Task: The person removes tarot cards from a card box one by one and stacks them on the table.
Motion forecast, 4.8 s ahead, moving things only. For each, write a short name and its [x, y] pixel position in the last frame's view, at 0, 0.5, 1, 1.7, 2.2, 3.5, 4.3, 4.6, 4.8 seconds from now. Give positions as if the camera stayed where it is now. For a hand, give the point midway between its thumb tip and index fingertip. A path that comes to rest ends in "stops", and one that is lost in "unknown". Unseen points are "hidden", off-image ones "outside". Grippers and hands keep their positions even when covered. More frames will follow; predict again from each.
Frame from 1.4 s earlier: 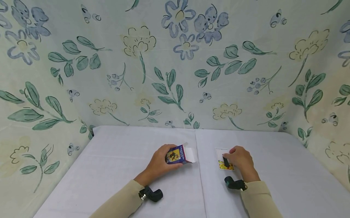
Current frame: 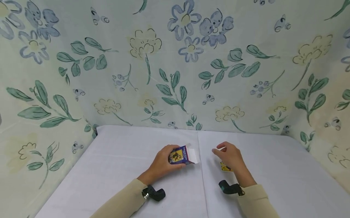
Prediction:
right hand: [219, 150] [207, 147] [199, 150] [195, 153] stops

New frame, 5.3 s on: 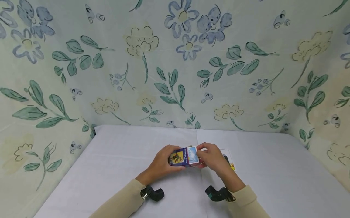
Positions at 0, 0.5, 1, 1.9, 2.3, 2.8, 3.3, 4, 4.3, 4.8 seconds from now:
tarot card with blue sky and colorful figures: [192, 155] [194, 153] [196, 152] [195, 151] [196, 149] [199, 149] [203, 146] [213, 146] [220, 151] [226, 151]
right hand: [199, 152] [202, 150] [206, 147] [202, 151] [206, 148] [211, 147] [215, 146] [225, 143] [228, 141] [231, 139]

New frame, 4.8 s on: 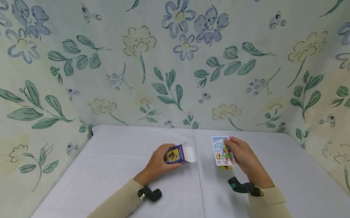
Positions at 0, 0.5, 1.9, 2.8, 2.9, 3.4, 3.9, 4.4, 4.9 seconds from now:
tarot card with blue sky and colorful figures: [223, 151] [226, 151] [225, 155] [226, 157] [224, 157] stops
right hand: [228, 139] [229, 143] [229, 150] [229, 152] [229, 152] [231, 154] stops

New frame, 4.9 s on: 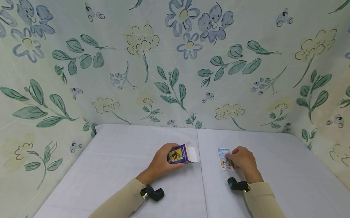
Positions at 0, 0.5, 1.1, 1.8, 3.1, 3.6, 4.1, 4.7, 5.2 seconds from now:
right hand: [235, 157] [234, 156] [235, 155] [229, 149] [205, 147] [196, 151] [193, 154] stops

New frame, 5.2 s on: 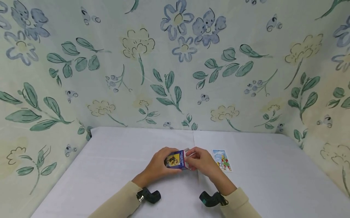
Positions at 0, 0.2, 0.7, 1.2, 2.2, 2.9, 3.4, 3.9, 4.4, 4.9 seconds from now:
white card with text and yellow band: hidden hidden hidden [187, 158] [190, 155] [192, 153] [192, 152] [194, 150] [197, 148] [203, 145]
right hand: [188, 158] [189, 157] [189, 157] [191, 155] [199, 152] [200, 148] [197, 151] [202, 150] [208, 146] [214, 143]

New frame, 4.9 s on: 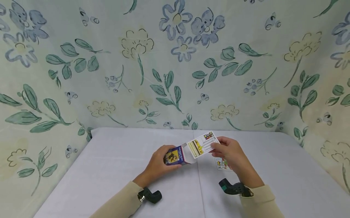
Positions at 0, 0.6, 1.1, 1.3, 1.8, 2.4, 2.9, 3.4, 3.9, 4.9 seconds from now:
white card with text and yellow band: [203, 145] [210, 145] [215, 143] [218, 143] [221, 144] [223, 145] [223, 147] [226, 148] [226, 151] [225, 156]
right hand: [214, 142] [219, 142] [224, 140] [226, 140] [229, 137] [230, 138] [230, 140] [233, 141] [232, 145] [231, 150]

